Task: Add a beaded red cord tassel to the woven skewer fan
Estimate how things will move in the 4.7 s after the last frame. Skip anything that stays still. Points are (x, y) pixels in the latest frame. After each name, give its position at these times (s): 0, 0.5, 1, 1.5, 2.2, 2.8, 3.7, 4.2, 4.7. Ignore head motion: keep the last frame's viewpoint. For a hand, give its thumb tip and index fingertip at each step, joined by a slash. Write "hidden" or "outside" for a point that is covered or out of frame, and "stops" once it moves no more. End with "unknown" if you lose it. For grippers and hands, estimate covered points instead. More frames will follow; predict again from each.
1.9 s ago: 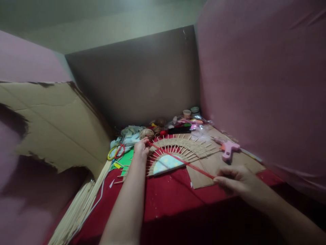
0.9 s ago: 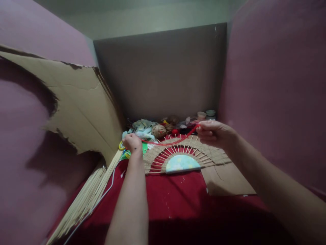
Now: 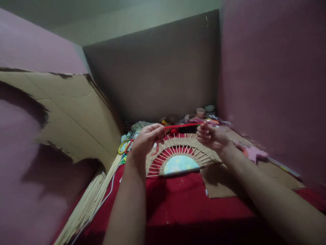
bundle of red cord strands: (176, 127) (189, 110) (182, 115) (177, 115) (170, 112) (198, 120) (180, 141) (181, 146) (186, 153)
left hand: (166, 128)/(166, 133) (185, 101)/(183, 110) (179, 107)/(177, 109) (174, 103)/(174, 103) (168, 101)/(169, 100) (188, 107)/(187, 108) (177, 137)/(175, 132) (175, 139)/(174, 134) (181, 145)/(182, 139)
right hand: (200, 123)/(206, 130) (188, 144)/(190, 149) (188, 144)/(189, 149) (187, 145)/(188, 149) (187, 140)/(186, 140) (179, 133)/(185, 147) (181, 148)/(179, 151) (182, 153)/(178, 156) (178, 148)/(176, 145)

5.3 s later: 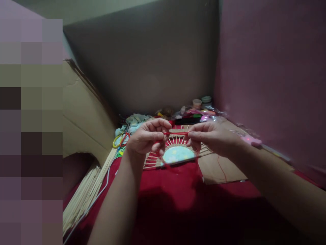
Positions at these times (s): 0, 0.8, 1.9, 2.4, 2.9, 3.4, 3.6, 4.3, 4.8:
bundle of red cord strands: (178, 134) (181, 149) (176, 150) stops
small red yarn ball: (172, 123) (172, 123) (172, 113) (177, 126) (175, 133) (178, 135) (178, 134) (179, 138) (173, 122)
right hand: (186, 134)/(189, 143) (193, 151)/(191, 153) (168, 114)/(170, 113) (181, 121)/(177, 127) (179, 129)/(173, 134) (181, 130)/(176, 134) (182, 131)/(178, 132) (177, 138)/(177, 135) (174, 120)/(171, 119)

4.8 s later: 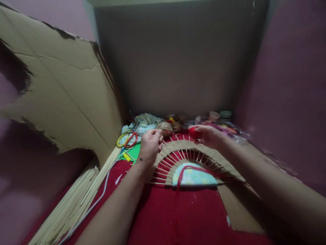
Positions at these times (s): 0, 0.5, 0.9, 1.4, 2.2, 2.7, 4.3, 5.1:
small red yarn ball: (194, 133) (190, 128) (185, 129) stops
scissors with yellow and red handles: (128, 139) (128, 139) (128, 139) (128, 139) (128, 139) (128, 139) (125, 134) (193, 151)
left hand: (163, 130)/(160, 134) (157, 128)/(155, 134) (157, 128)/(153, 134) (158, 127)/(154, 133) (184, 134)/(182, 133) (197, 136)/(195, 135) (128, 138)/(123, 138) (193, 153)/(197, 159)
right hand: (195, 131)/(191, 128) (188, 121)/(187, 123) (183, 121)/(183, 121) (178, 129)/(177, 129) (194, 101)/(196, 103) (229, 122)/(228, 122) (244, 134)/(243, 135) (251, 127)/(250, 128)

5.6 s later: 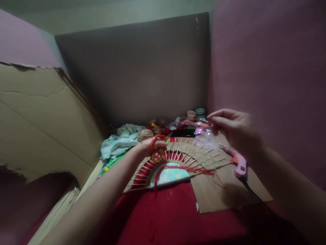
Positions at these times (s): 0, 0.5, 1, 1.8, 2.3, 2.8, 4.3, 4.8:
scissors with yellow and red handles: (160, 147) (108, 159) (107, 162) stops
single thin red thread: (208, 123) (186, 125) (160, 129) (169, 149) (163, 142) (165, 137) (184, 143) (184, 147)
left hand: (168, 146)/(168, 148) (114, 153)/(112, 150) (158, 149)/(161, 155) (155, 133)/(158, 135) (148, 141)/(149, 141) (142, 141)/(145, 140) (173, 157)/(170, 162) (179, 157)/(184, 159)
right hand: (210, 119)/(210, 119) (187, 120)/(189, 124) (160, 117)/(162, 120) (180, 159)/(176, 159) (177, 147)/(174, 144) (180, 132)/(177, 128) (176, 114)/(174, 107) (177, 113)/(176, 107)

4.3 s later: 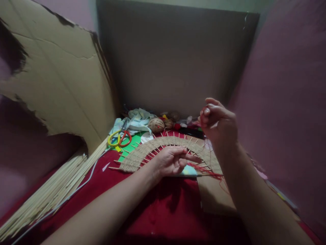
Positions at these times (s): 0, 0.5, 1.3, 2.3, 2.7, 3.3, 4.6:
single thin red thread: (207, 140) (205, 143) (201, 145) (195, 143) (190, 143) (178, 134) (196, 147)
left hand: (187, 150)/(185, 154) (195, 152)/(200, 155) (187, 143)/(184, 147) (179, 137)/(178, 135) (179, 137)/(178, 135) (151, 128)/(150, 124) (193, 159)/(198, 154)
right hand: (208, 108)/(208, 101) (208, 108)/(209, 101) (208, 108)/(208, 101) (207, 111)/(204, 108) (195, 129)/(192, 130) (204, 135)/(201, 130) (192, 141)/(194, 137)

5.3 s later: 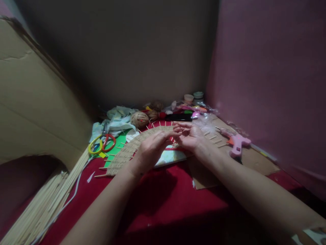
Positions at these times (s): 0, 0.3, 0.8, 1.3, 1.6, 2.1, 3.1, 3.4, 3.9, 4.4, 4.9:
single thin red thread: (174, 135) (176, 135) (176, 135) (175, 134) (163, 129) (155, 128) (158, 133) (160, 132) stops
left hand: (172, 142)/(178, 134) (172, 146)/(179, 139) (173, 146)/(179, 142) (175, 143)/(176, 145) (153, 125)/(150, 128) (130, 115)/(124, 119) (160, 129)/(159, 132) (161, 130)/(159, 132) (160, 130)/(156, 133) (161, 131)/(159, 134) (160, 131)/(159, 137)
right hand: (177, 125)/(177, 122) (178, 125)/(178, 121) (177, 125)/(176, 121) (176, 127)/(176, 123) (176, 127)/(175, 124) (178, 128)/(180, 123) (157, 135)/(162, 138) (159, 132)/(165, 137) (160, 135)/(166, 138) (161, 134)/(167, 139) (160, 135)/(164, 140)

